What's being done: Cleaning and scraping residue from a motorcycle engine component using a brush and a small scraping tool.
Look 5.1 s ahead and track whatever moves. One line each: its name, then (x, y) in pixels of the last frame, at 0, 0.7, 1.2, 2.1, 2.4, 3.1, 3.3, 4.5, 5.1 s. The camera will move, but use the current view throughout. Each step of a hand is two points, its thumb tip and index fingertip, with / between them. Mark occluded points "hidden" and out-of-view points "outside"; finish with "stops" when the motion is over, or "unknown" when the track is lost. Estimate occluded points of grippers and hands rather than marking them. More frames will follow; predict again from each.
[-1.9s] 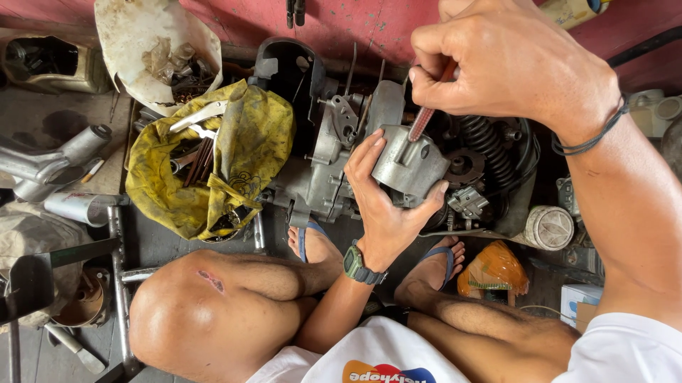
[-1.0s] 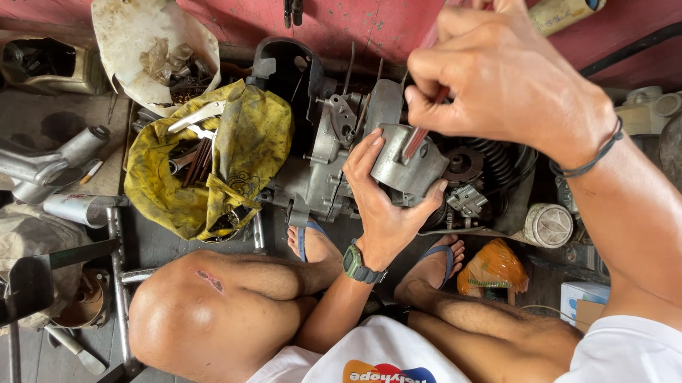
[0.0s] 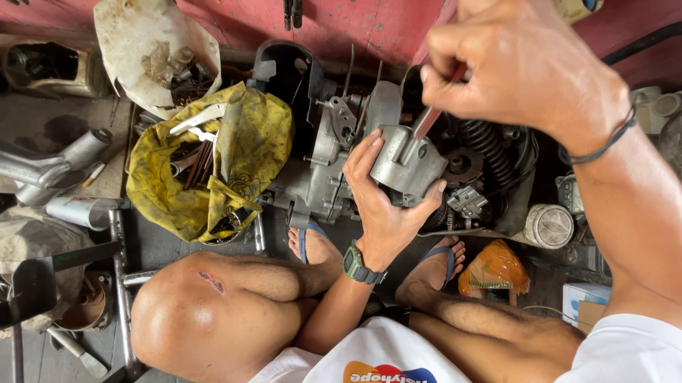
red-handled metal scraping tool: (428, 119) (418, 134) (416, 133) (411, 145) (413, 143) (418, 140) (423, 127) (423, 135) (419, 141)
right hand: (433, 74)/(462, 75) (421, 83)/(450, 85) (419, 85)/(447, 87) (409, 88)/(438, 101) (417, 85)/(445, 103) (425, 81)/(452, 96) (430, 73)/(464, 88) (430, 77)/(461, 97) (427, 74)/(460, 97)

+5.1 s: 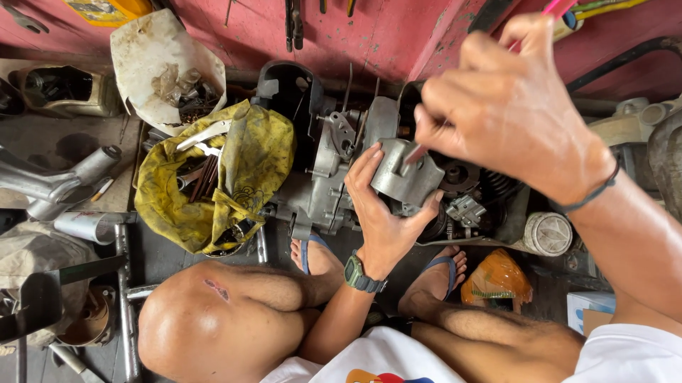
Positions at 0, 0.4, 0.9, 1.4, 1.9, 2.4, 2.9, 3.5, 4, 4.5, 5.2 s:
red-handled metal scraping tool: (418, 152) (422, 137) (419, 154) (445, 119) (420, 158) (418, 161) (424, 144) (425, 133) (418, 153) (415, 163) (420, 148)
right hand: (423, 89)/(455, 110) (427, 85)/(466, 101) (422, 95)/(452, 115) (463, 68)/(489, 82) (421, 109)/(452, 121) (417, 108)/(446, 120) (425, 101)/(459, 104) (426, 87)/(464, 96) (421, 100)/(451, 120) (413, 110)/(444, 126) (423, 97)/(451, 112)

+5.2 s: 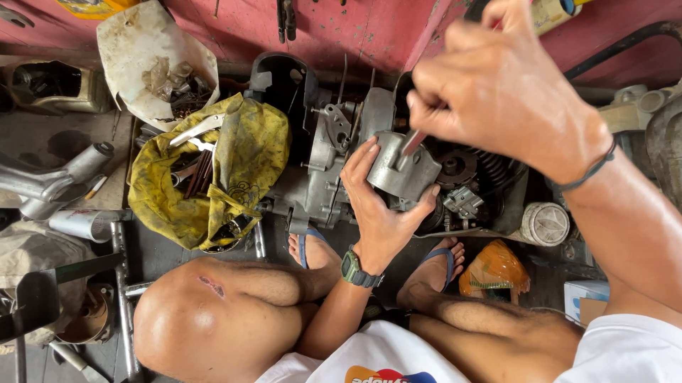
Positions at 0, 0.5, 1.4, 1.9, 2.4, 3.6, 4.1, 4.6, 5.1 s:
red-handled metal scraping tool: (416, 139) (414, 150) (422, 133) (414, 155) (422, 131) (411, 158) (424, 130) (409, 158) (421, 134)
right hand: (417, 87)/(447, 102) (415, 93)/(442, 110) (424, 83)/(459, 97) (416, 99)/(441, 114) (426, 82)/(461, 95) (411, 99)/(437, 114) (426, 83)/(466, 93) (409, 100)/(437, 113) (427, 81)/(466, 94)

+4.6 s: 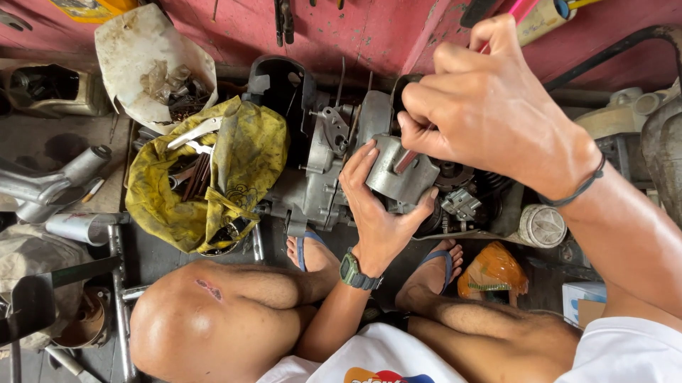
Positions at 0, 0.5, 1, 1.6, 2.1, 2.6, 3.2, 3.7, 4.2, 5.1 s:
red-handled metal scraping tool: (407, 160) (419, 135) (413, 155) (410, 159) (410, 154) (423, 140) (405, 153) (407, 146) (404, 152) (406, 159)
right hand: (407, 101)/(434, 114) (424, 82)/(463, 95) (414, 100)/(443, 113) (408, 110)/(436, 118) (412, 107)/(441, 118) (422, 96)/(454, 100) (399, 108)/(432, 109) (402, 101)/(439, 108) (399, 105)/(433, 110) (400, 112)/(430, 120)

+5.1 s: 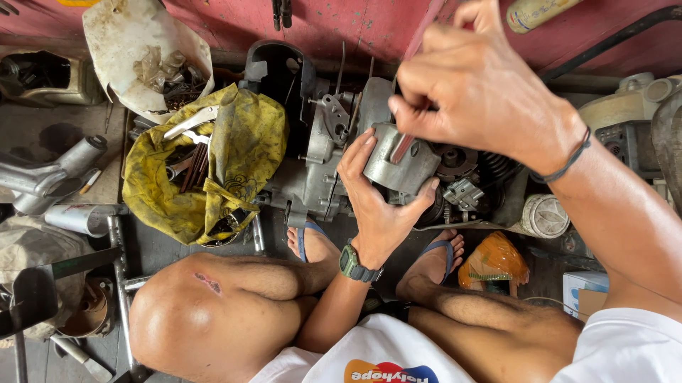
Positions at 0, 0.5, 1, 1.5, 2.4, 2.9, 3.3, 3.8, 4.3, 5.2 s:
red-handled metal scraping tool: (404, 146) (413, 126) (417, 137) (427, 123) (407, 143) (419, 122) (427, 121) (408, 135) (407, 140) (417, 133)
right hand: (397, 96)/(428, 105) (416, 74)/(450, 86) (420, 87)/(454, 99) (429, 74)/(465, 86) (406, 95)/(438, 103) (420, 74)/(456, 81) (430, 73)/(465, 78) (405, 91)/(438, 96) (405, 91)/(437, 98) (405, 111)/(444, 98)

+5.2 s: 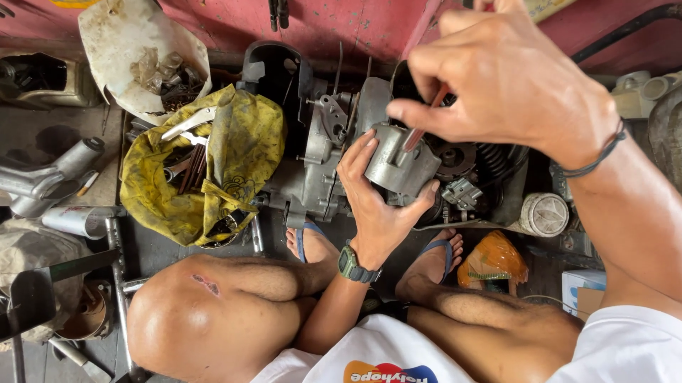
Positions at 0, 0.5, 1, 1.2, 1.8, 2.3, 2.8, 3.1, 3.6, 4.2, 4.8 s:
red-handled metal scraping tool: (418, 132) (408, 131) (411, 124) (408, 132) (413, 125) (406, 146) (412, 132) (413, 129) (406, 139) (414, 138) (410, 149)
right hand: (405, 111)/(445, 97) (403, 91)/(444, 96) (407, 83)/(440, 80) (403, 90)/(440, 89) (410, 78)/(445, 82) (403, 92)/(433, 102) (411, 79)/(447, 95) (413, 77)/(446, 92) (405, 85)/(436, 103) (412, 87)/(445, 97) (403, 94)/(438, 105)

